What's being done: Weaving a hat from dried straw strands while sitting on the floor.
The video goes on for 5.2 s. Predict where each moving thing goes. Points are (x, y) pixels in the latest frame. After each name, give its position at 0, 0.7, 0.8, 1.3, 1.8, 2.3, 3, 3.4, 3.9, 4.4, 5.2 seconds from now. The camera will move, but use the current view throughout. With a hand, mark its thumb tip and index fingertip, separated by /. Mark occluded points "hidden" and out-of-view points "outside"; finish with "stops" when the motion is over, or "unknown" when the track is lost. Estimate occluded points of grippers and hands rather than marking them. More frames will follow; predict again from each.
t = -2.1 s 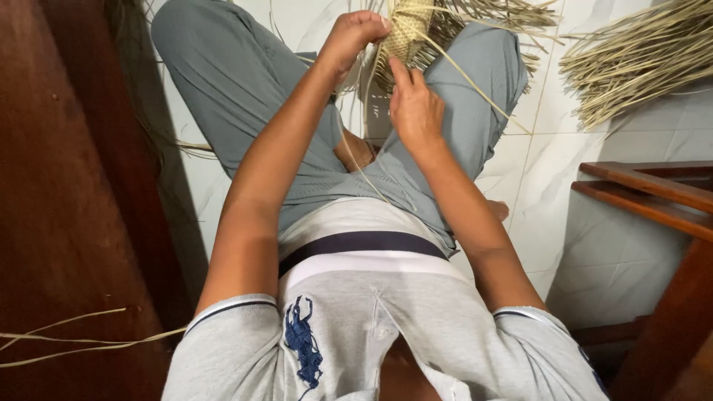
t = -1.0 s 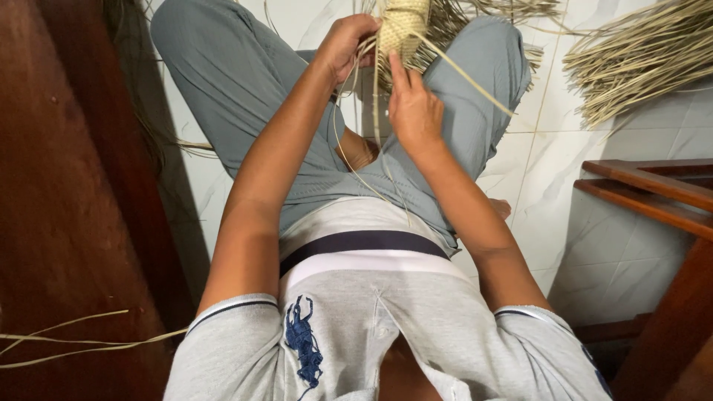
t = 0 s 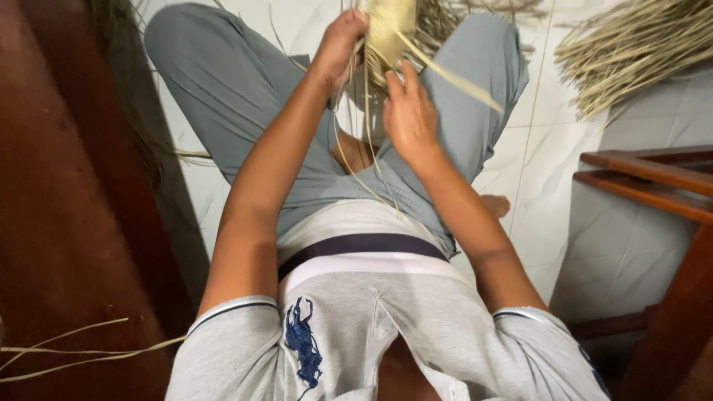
partly woven straw hat: (389, 30) (395, 44) (393, 42) (395, 44) (396, 35) (399, 42) (402, 35) (397, 33) (401, 28) (405, 30) (409, 28)
left hand: (364, 26)/(367, 28) (380, 38)/(382, 31) (378, 35)/(381, 31) (388, 43)/(377, 45) (374, 30)/(370, 38) (372, 34)/(382, 36) (396, 40)/(389, 34) (391, 41)/(381, 29) (389, 37)/(381, 12) (386, 38)/(378, 16) (367, 35)/(347, 21)
right hand: (391, 105)/(391, 72) (404, 24)/(395, 7) (396, 26)/outside (381, 13)/(399, 10) (384, 102)/(385, 102) (333, 119)/(364, 108) (463, 79)/(467, 68) (400, 32)/(397, 18) (391, 41)/(396, 29) (396, 40)/(393, 20) (350, 60)/(355, 15)

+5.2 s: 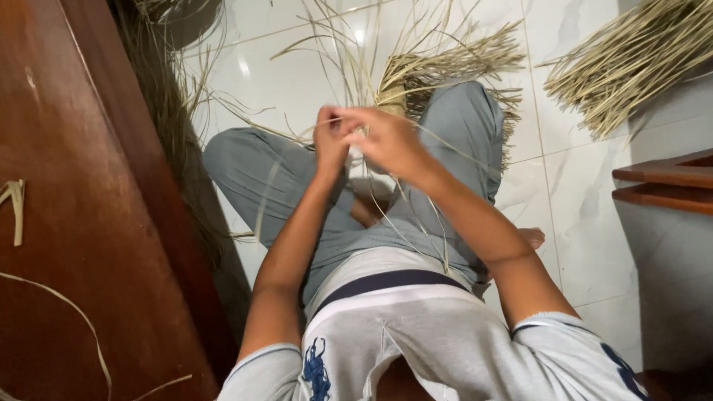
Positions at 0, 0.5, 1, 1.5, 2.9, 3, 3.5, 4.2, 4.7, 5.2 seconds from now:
partly woven straw hat: (388, 108) (381, 115) (388, 121) (385, 121) (377, 123) (376, 124) (376, 126) (374, 125) (376, 120) (379, 114)
left hand: (363, 119)/(346, 113) (362, 120)/(356, 117) (367, 139)/(368, 133) (370, 133)/(373, 131) (361, 122)/(363, 121) (360, 123)/(364, 122) (362, 123)/(360, 122) (360, 123)/(359, 121) (368, 120)/(363, 124) (371, 117)/(366, 112)
right hand: (343, 144)/(338, 115) (389, 126)/(394, 137) (370, 137)/(380, 152) (393, 138)/(378, 119) (367, 130)/(363, 132) (361, 123)/(355, 123) (362, 121)/(364, 116) (350, 114)/(350, 101) (369, 144)/(363, 139) (371, 116)/(361, 110)

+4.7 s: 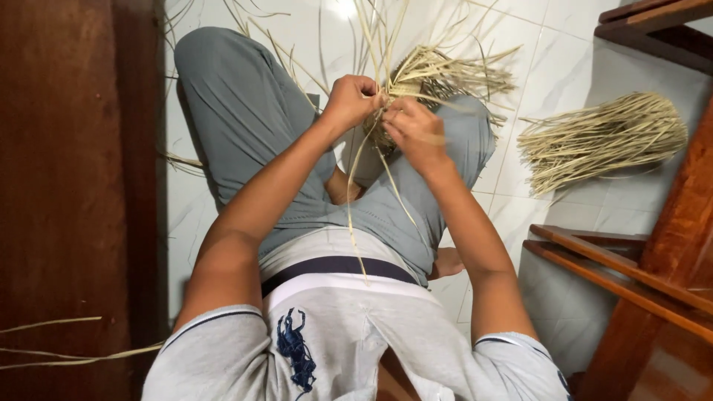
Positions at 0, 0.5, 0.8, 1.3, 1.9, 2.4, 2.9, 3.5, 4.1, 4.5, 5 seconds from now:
partly woven straw hat: (398, 104) (398, 100) (397, 106) (406, 100) (402, 106) (401, 111) (401, 110) (400, 106) (392, 113) stops
left hand: (383, 100)/(375, 102) (385, 99)/(381, 92) (388, 95)/(386, 88) (386, 89)/(372, 71) (382, 96)/(370, 84) (369, 115)/(368, 111) (371, 121)/(376, 117) (371, 110)/(372, 107) (375, 106)/(380, 102) (375, 102)/(380, 96) (378, 106)/(381, 103)
right hand: (386, 124)/(385, 116) (395, 98)/(390, 87) (387, 102)/(389, 86) (352, 124)/(345, 117) (404, 120)/(396, 129) (390, 114)/(375, 128) (379, 124)/(373, 132) (407, 111)/(413, 102) (382, 99)/(390, 99) (386, 103)/(385, 101) (385, 99)/(388, 93)

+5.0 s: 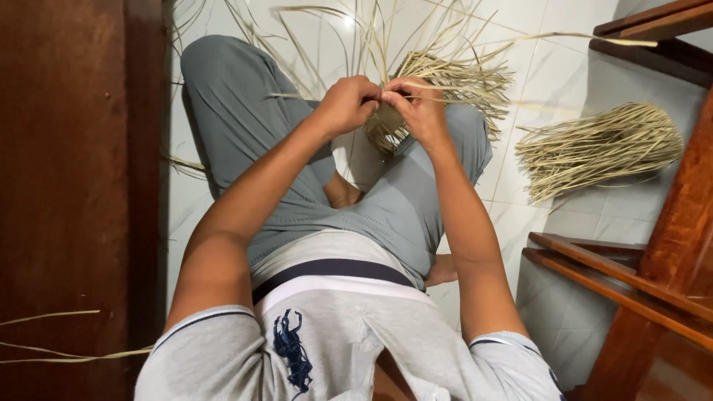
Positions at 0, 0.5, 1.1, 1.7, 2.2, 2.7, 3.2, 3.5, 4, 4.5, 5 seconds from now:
left hand: (375, 104)/(379, 101) (379, 102)/(380, 99) (372, 103)/(369, 106) (371, 98)/(375, 99) (379, 103)/(377, 103) (375, 101)/(377, 103) (371, 108)/(373, 107) (372, 106)/(375, 105) (378, 105)/(380, 104) (382, 115)/(380, 112) (386, 115)/(379, 107)
right hand: (382, 96)/(386, 91) (386, 99)/(384, 99) (379, 87)/(379, 68) (381, 95)/(389, 97) (378, 86)/(390, 89) (391, 107)/(392, 109) (389, 66)/(394, 71) (395, 102)/(398, 95) (409, 88)/(413, 95) (404, 118)/(396, 114) (400, 112)/(400, 104)

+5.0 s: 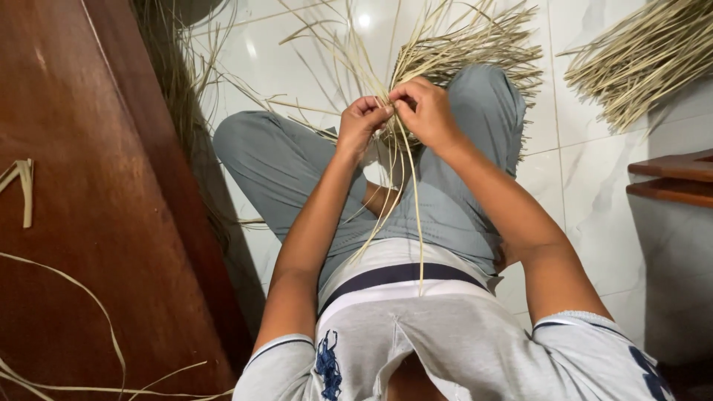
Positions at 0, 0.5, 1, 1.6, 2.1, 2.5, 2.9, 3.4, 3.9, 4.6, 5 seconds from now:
left hand: (392, 111)/(384, 106) (386, 112)/(385, 108) (386, 114)/(379, 101) (388, 113)/(385, 118) (393, 97)/(378, 95) (375, 140)/(372, 139) (379, 111)/(372, 111) (382, 134)/(383, 128) (377, 126)/(378, 125) (363, 120)/(369, 114) (367, 107)/(366, 106)
right hand: (397, 106)/(392, 100) (404, 105)/(394, 94) (396, 107)/(389, 100) (400, 90)/(402, 103) (324, 164)/(320, 167) (395, 98)/(399, 96) (401, 115)/(394, 133) (388, 134)/(384, 144) (409, 124)/(406, 134) (371, 78)/(371, 52) (565, 38)/(593, 19)

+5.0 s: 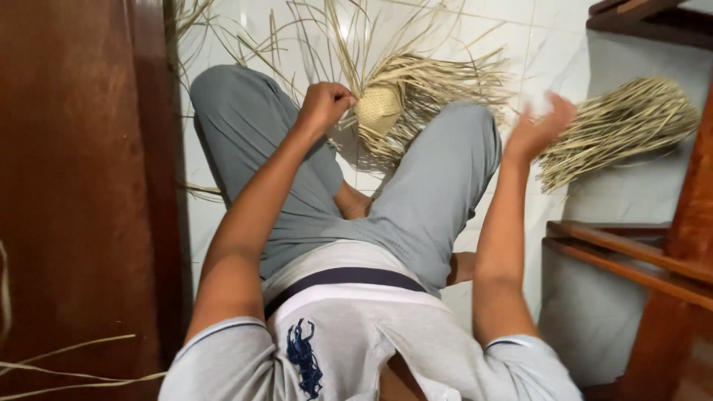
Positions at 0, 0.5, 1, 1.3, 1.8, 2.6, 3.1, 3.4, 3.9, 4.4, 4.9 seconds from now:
partly woven straw hat: (380, 108) (380, 112) (395, 120) (396, 126) (389, 123) (392, 126) (393, 127) (395, 124) (397, 127) stops
left hand: (354, 103)/(351, 103) (354, 106)/(350, 108) (368, 117)/(367, 117) (371, 119)/(372, 117) (372, 121)/(375, 120) (374, 124)/(380, 121) (378, 124)/(380, 113) (374, 125)/(376, 123) (379, 135)/(378, 130) (374, 136)/(378, 131) (375, 127)/(375, 120)
right hand: (523, 103)/(548, 93) (483, 153)/(481, 152) (485, 186)/(487, 185) (416, 125)/(424, 104) (371, 123)/(385, 115) (380, 122)/(392, 115) (383, 123)/(392, 119) (379, 123)/(396, 129) (397, 87)/(390, 84) (391, 122)/(387, 122) (387, 124)/(388, 119)

